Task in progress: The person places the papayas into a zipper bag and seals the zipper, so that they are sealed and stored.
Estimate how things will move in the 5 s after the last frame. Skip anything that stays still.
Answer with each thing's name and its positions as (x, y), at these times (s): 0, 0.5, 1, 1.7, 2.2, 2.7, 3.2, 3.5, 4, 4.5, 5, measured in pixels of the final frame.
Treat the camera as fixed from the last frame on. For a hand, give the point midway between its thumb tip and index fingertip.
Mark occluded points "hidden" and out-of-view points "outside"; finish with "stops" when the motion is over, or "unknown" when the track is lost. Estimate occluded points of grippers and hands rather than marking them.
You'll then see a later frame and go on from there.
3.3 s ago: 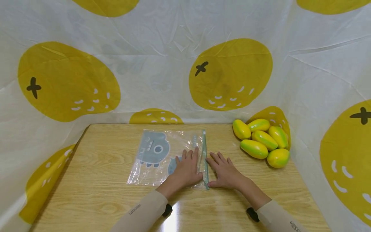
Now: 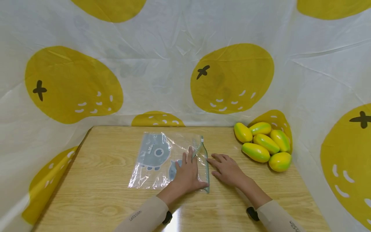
clear zipper bag with blue print: (170, 161) (170, 159) (169, 158) (169, 157) (166, 156) stops
yellow-green papaya: (256, 153) (256, 153) (256, 153) (256, 153) (256, 153) (253, 152) (252, 153) (246, 150) (231, 149) (212, 150) (205, 151)
left hand: (206, 170) (205, 171) (204, 170) (203, 170) (200, 168) stops
right hand: (213, 166) (213, 167) (214, 165) (247, 152) (258, 152) (257, 153) (256, 153) (251, 151) (238, 150) (218, 151) (210, 151)

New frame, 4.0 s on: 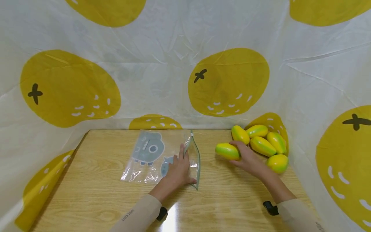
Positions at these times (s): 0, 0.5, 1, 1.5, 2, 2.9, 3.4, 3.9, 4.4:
yellow-green papaya: (228, 151) (210, 153) (202, 154) (198, 153) (196, 153) (189, 150) (186, 150) (183, 148) (180, 146)
right hand: (235, 152) (216, 154) (207, 154) (203, 153) (203, 153) (197, 152) (198, 151) (194, 150) (193, 149)

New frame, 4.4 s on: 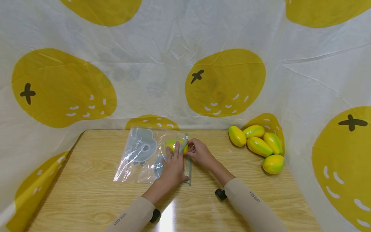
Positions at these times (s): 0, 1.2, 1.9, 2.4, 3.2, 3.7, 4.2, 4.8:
yellow-green papaya: (273, 164) (273, 164) (273, 165) (272, 165) (271, 169) (263, 172) (253, 168) (234, 158)
right hand: (190, 150) (203, 149) (256, 149) (276, 157) (274, 170) (266, 173) (256, 168) (238, 157)

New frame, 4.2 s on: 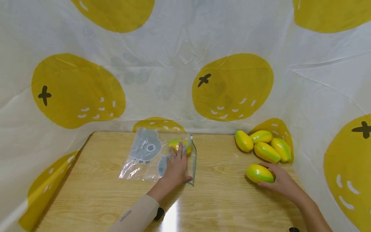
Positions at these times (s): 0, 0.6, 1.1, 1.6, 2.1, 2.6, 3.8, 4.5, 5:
yellow-green papaya: (260, 174) (240, 163) (220, 155) (205, 153) (200, 152) (193, 151) (183, 149) (178, 147) (178, 147)
right hand: (263, 174) (245, 162) (224, 154) (210, 153) (205, 153) (199, 152) (196, 151) (194, 151) (211, 151)

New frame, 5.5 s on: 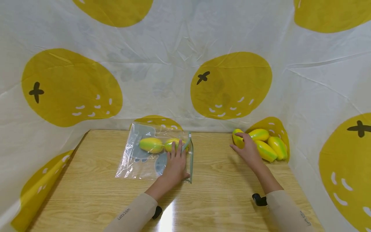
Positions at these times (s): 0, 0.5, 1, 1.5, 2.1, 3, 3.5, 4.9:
yellow-green papaya: (240, 139) (240, 139) (239, 139) (238, 139) (233, 140) (203, 151) (198, 153) (183, 150)
right hand: (237, 140) (244, 136) (244, 139) (244, 140) (238, 141) (209, 151) (203, 152) (196, 150)

